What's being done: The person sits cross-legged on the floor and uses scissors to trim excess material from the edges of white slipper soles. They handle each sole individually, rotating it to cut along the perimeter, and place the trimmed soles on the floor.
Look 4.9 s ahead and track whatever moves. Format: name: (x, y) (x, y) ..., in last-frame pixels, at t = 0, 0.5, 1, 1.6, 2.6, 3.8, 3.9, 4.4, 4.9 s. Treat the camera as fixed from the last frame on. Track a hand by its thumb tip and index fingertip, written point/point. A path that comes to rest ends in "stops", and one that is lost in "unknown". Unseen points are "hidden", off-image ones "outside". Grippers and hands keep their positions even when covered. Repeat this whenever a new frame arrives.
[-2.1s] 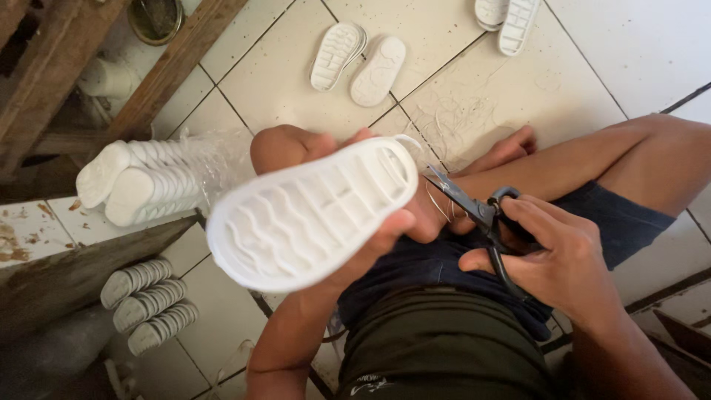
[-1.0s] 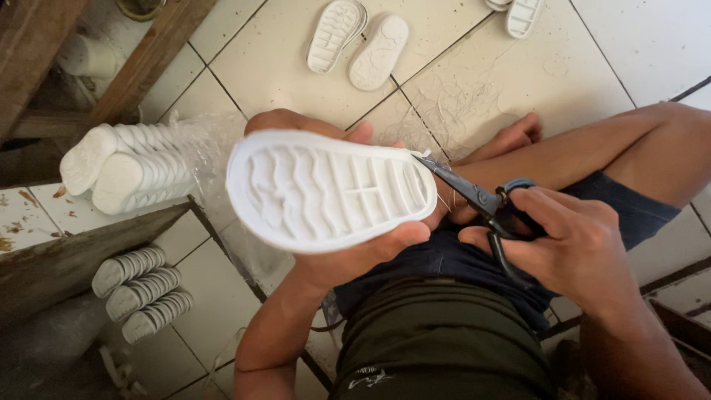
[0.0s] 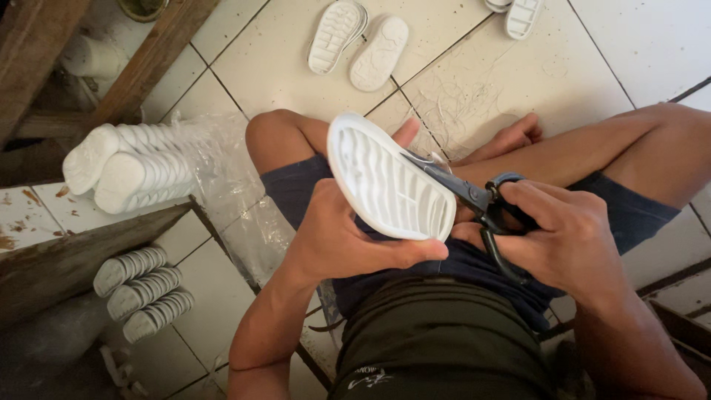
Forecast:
black-handled scissors: (481, 201) (466, 208) (558, 241) hidden hidden hidden hidden hidden hidden
white slipper sole: (389, 181) (362, 238) (452, 213) hidden hidden hidden hidden hidden hidden
left hand: (431, 258)/(417, 186) (373, 334)/(420, 229) (333, 190)/(399, 41) unknown
right hand: (471, 234)/(504, 205) (451, 242)/(476, 216) (495, 295)/(476, 293) unknown

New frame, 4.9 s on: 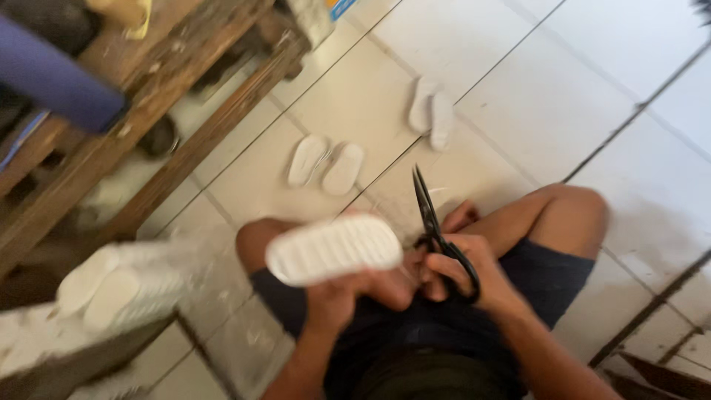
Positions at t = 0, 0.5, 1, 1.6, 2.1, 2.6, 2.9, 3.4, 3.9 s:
black-handled scissors: (437, 239) (423, 256) (428, 257) (424, 253) (425, 253) (422, 247) (423, 247) (416, 246) (411, 231)
white slipper sole: (333, 250) (303, 272) (308, 274) (302, 259) (313, 262) (319, 250) (316, 247) (324, 240) (343, 248)
left hand: (364, 258)/(347, 214) (357, 275)/(297, 202) (355, 292)/(335, 236) (357, 274)/(330, 212) (369, 276)/(356, 236) (363, 273)/(343, 221) (357, 272)/(344, 226) (357, 273)/(346, 227) (358, 286)/(366, 232)
right hand: (423, 261)/(423, 266) (423, 292)/(437, 249) (433, 283)/(450, 259) (420, 280)/(442, 254) (432, 276)/(444, 249) (429, 264)/(443, 250) (427, 269)/(441, 245) (426, 262)/(432, 244) (413, 251)/(413, 228)

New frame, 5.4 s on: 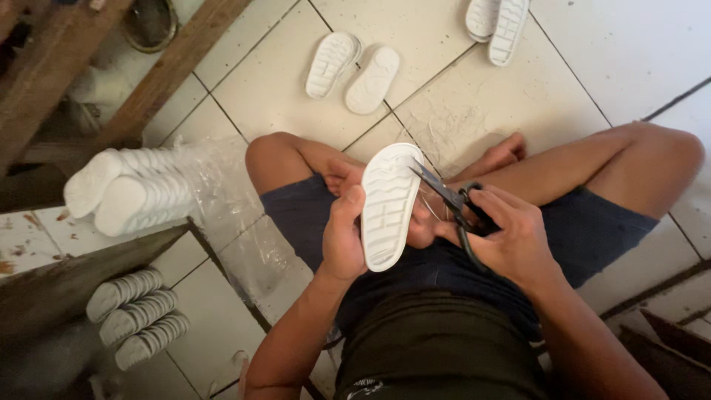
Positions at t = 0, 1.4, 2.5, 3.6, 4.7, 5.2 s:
black-handled scissors: (458, 204) (529, 96) (456, 164) (445, 179) (443, 169) (441, 158)
white slipper sole: (389, 206) (461, 78) outside outside outside hidden
white slipper sole: (330, 64) (330, 64) (414, 168) (383, 151) stops
left hand: (351, 185)/(409, 181) (375, 132)/(392, 129) (382, 151)/(390, 127) (363, 132)/(357, 92) (353, 150)/(351, 97) (349, 152)/(349, 102)
right hand: (439, 232)/(466, 205) (496, 107)/(492, 117) (441, 173)/(437, 176) (434, 202)/(441, 189) (447, 189)/(462, 169) (444, 180)/(461, 159)

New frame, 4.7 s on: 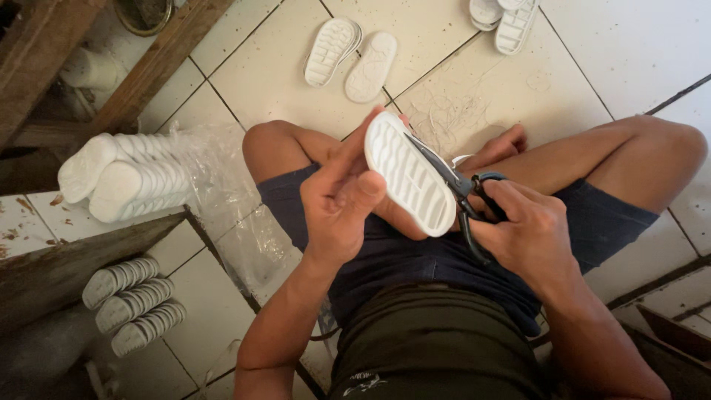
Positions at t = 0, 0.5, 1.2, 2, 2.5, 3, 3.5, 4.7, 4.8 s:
black-handled scissors: (462, 189) (461, 179) (458, 172) (474, 175) (487, 175) (464, 167) (481, 186) (484, 152) (467, 174)
white slipper sole: (409, 174) (404, 175) (392, 190) (376, 218) (345, 210) (343, 173) (338, 166) (410, 171) (396, 170)
left hand: (377, 181)/(373, 119) (372, 181)/(370, 124) (361, 181)/(379, 150) (363, 166)/(385, 202) (384, 139)/(414, 198) (399, 215)/(372, 128) (394, 215)/(348, 121) (367, 177)/(368, 101) (355, 155)/(356, 92)
right hand: (466, 210)/(482, 191) (464, 201)/(483, 181) (458, 186)/(483, 183) (479, 195)/(503, 174) (462, 209)/(471, 188) (449, 209)/(451, 190) (465, 216)/(509, 198) (457, 197)/(439, 191) (448, 214)/(444, 206)

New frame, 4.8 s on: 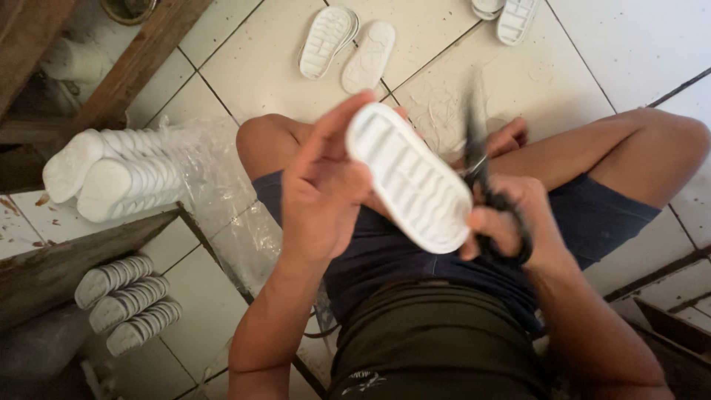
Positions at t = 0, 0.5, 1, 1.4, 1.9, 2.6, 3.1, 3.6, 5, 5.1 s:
black-handled scissors: (480, 178) (481, 188) (484, 184) (481, 185) (475, 185) (476, 191) (501, 157) (482, 207) (475, 181) (470, 171)
white slipper sole: (409, 178) (442, 197) (412, 247) (413, 253) (410, 248) (379, 250) (418, 227) (357, 201) (415, 156) (419, 159)
left hand: (370, 167)/(369, 96) (396, 193)/(383, 132) (367, 177)/(403, 180) (372, 175)/(399, 195) (366, 166)/(401, 190) (365, 167)/(400, 208) (425, 216)/(420, 159) (395, 202)/(365, 151) (418, 168)/(420, 158) (386, 133)/(393, 122)
right hand: (460, 220)/(455, 211) (488, 210)/(505, 188) (498, 201)/(523, 196) (494, 210)/(516, 189) (486, 214)/(507, 197) (482, 218)/(506, 201) (473, 194)/(469, 195) (467, 254)/(494, 205) (437, 209)/(442, 201) (441, 195)/(442, 196)

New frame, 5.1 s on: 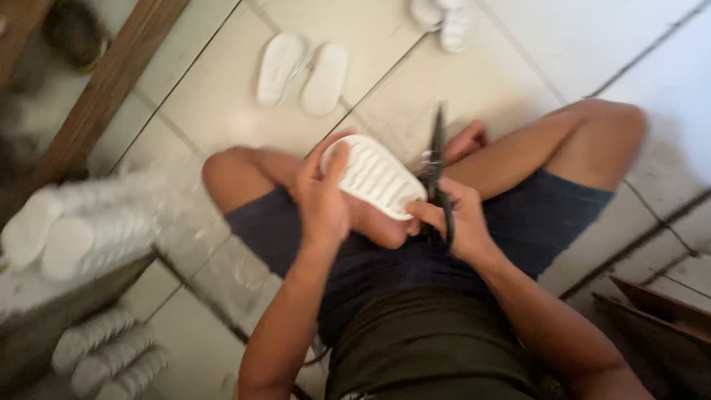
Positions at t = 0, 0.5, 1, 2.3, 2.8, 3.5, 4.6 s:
black-handled scissors: (434, 178) (476, 65) (437, 153) (424, 188) (431, 185) (445, 158) (416, 190)
white slipper sole: (374, 177) outside stops
white slipper sole: (280, 69) (274, 56) (280, 72) (358, 209) (340, 272) (343, 238) (268, 219)
left hand: (345, 151)/(351, 139) (308, 91)/(276, 58) (274, 89)/(224, 66) (323, 189)/(314, 131) (306, 196)/(359, 191) (378, 210)/(426, 200) (367, 220)/(308, 155)
right hand: (409, 205)/(411, 206) (455, 63)/(445, 81) (424, 157)/(422, 162) (431, 214)/(444, 187) (448, 203)/(460, 194) (409, 198)/(414, 194) (413, 219)/(437, 191)

